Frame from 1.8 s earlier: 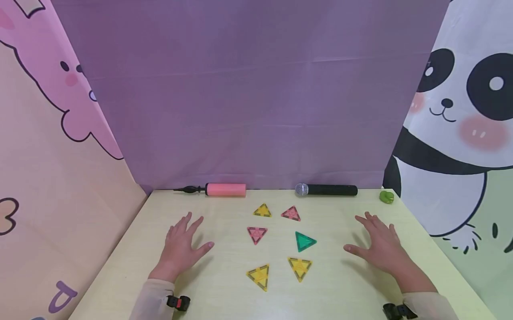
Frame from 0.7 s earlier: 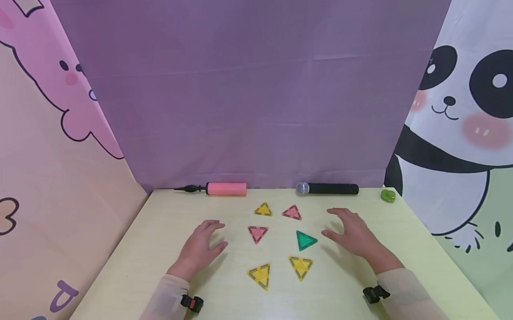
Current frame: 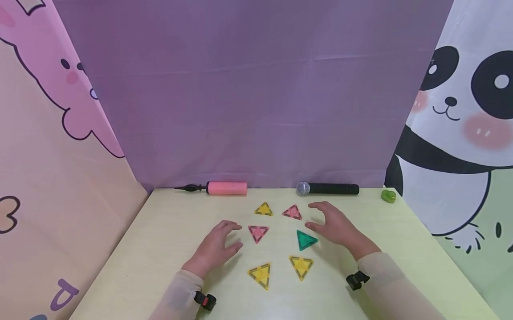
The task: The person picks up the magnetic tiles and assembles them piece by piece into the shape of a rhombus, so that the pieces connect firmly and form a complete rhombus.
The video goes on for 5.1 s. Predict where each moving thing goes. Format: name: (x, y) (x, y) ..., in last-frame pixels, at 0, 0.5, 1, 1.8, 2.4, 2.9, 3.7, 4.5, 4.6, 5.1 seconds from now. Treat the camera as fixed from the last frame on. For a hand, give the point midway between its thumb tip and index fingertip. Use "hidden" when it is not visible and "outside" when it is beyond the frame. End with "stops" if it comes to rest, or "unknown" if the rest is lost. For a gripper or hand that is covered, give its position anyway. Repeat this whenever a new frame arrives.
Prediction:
pink triangular magnetic tile: (258, 233) (258, 233) (258, 233) (258, 233) (250, 233) (245, 233) stops
left hand: (252, 233) (260, 235) (264, 239) (268, 244) (261, 242) (255, 240) stops
right hand: (315, 212) (306, 208) (297, 206) (284, 207) (280, 207) (274, 207) stops

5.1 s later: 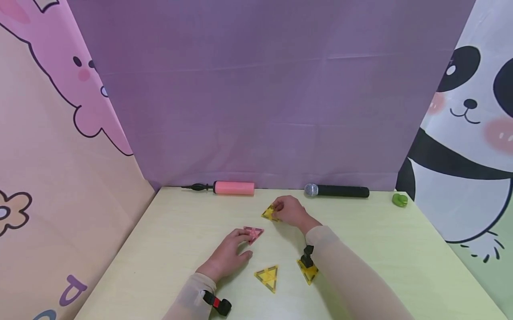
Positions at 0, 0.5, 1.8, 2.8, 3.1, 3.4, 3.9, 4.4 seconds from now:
yellow triangular magnetic tile: (270, 213) (272, 215) (274, 224) (274, 227) stops
pink triangular magnetic tile: (253, 234) (256, 235) (264, 239) (268, 240) stops
left hand: (264, 241) (266, 243) (272, 248) (276, 249) stops
right hand: (281, 210) (282, 210) (285, 220) (285, 223) (285, 223) (285, 224) (285, 227) (288, 236)

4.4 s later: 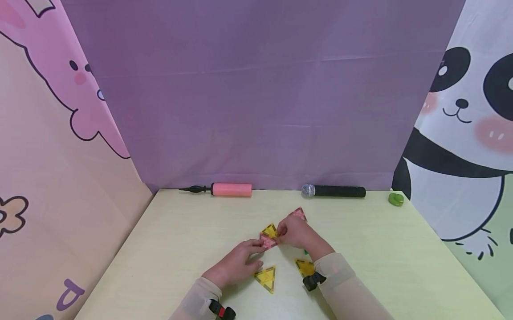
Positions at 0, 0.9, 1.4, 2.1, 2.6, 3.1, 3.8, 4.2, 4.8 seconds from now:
yellow triangular magnetic tile: (270, 231) (275, 230) (279, 229) stops
yellow triangular magnetic tile: (267, 277) (267, 277) (267, 277) (267, 278) (266, 278) (267, 277) (263, 273) (263, 266) (262, 261)
left hand: (275, 251) (275, 256) (279, 268) (282, 275) (284, 274) (284, 275) (280, 271) (279, 265) (274, 253)
right hand: (285, 236) (291, 236) (294, 233) stops

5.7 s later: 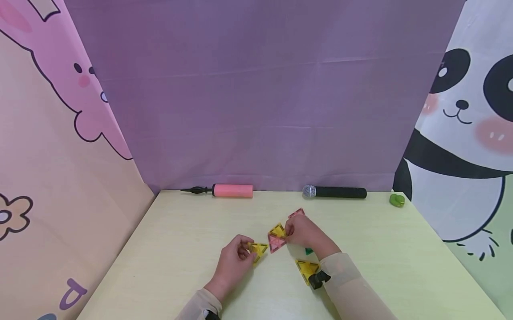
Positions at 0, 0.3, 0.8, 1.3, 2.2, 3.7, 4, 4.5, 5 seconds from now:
yellow triangular magnetic tile: (278, 231) (276, 232) (273, 234) (270, 236) (265, 240) (262, 241) stops
pink triangular magnetic tile: (275, 243) (273, 244) (271, 247) (268, 249) (262, 253) stops
right hand: (294, 235) (293, 237) (290, 239) (287, 241) (282, 244) (279, 245) stops

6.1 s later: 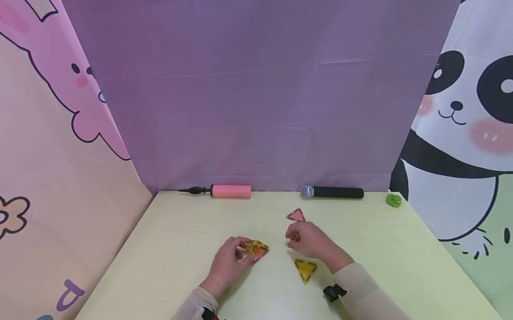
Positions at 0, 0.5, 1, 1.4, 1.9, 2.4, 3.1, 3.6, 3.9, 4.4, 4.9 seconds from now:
green triangular magnetic tile: (313, 242) (313, 242) (309, 243) (310, 242) (315, 241) (318, 245) (323, 248) (320, 251) (320, 250) (318, 254) (316, 256)
left hand: (263, 246) (260, 245) (257, 244) (256, 239) (273, 246) (294, 265) (316, 281) (317, 289) (316, 293) (313, 293) (311, 291)
right hand: (296, 239) (311, 238) (312, 240) (313, 239) (317, 240) (324, 241) (332, 243) (330, 245) (330, 245) (328, 248) (327, 251)

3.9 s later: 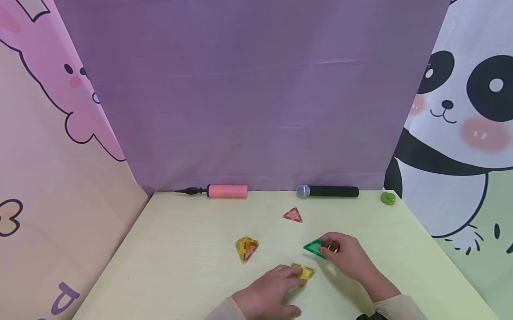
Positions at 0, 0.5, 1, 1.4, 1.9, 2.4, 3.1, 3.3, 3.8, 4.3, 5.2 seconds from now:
green triangular magnetic tile: (315, 248) (313, 251) (311, 254) (309, 257) (305, 261) (304, 261) (303, 261) (303, 261) (305, 263) (301, 261) (294, 259)
yellow triangular magnetic tile: (303, 272) (303, 274) (303, 274) (303, 274) (303, 274) (303, 274) (302, 275) (302, 275) (303, 275) (299, 273) (292, 271)
left hand: (312, 291) (309, 291) (308, 289) (308, 290) (308, 289) (308, 289) (308, 289) (308, 289) (308, 289) (305, 286) (297, 280)
right hand: (326, 243) (324, 246) (323, 249) (319, 252) (317, 255) (316, 259) (315, 261) (315, 259) (319, 249) (323, 237) (313, 219)

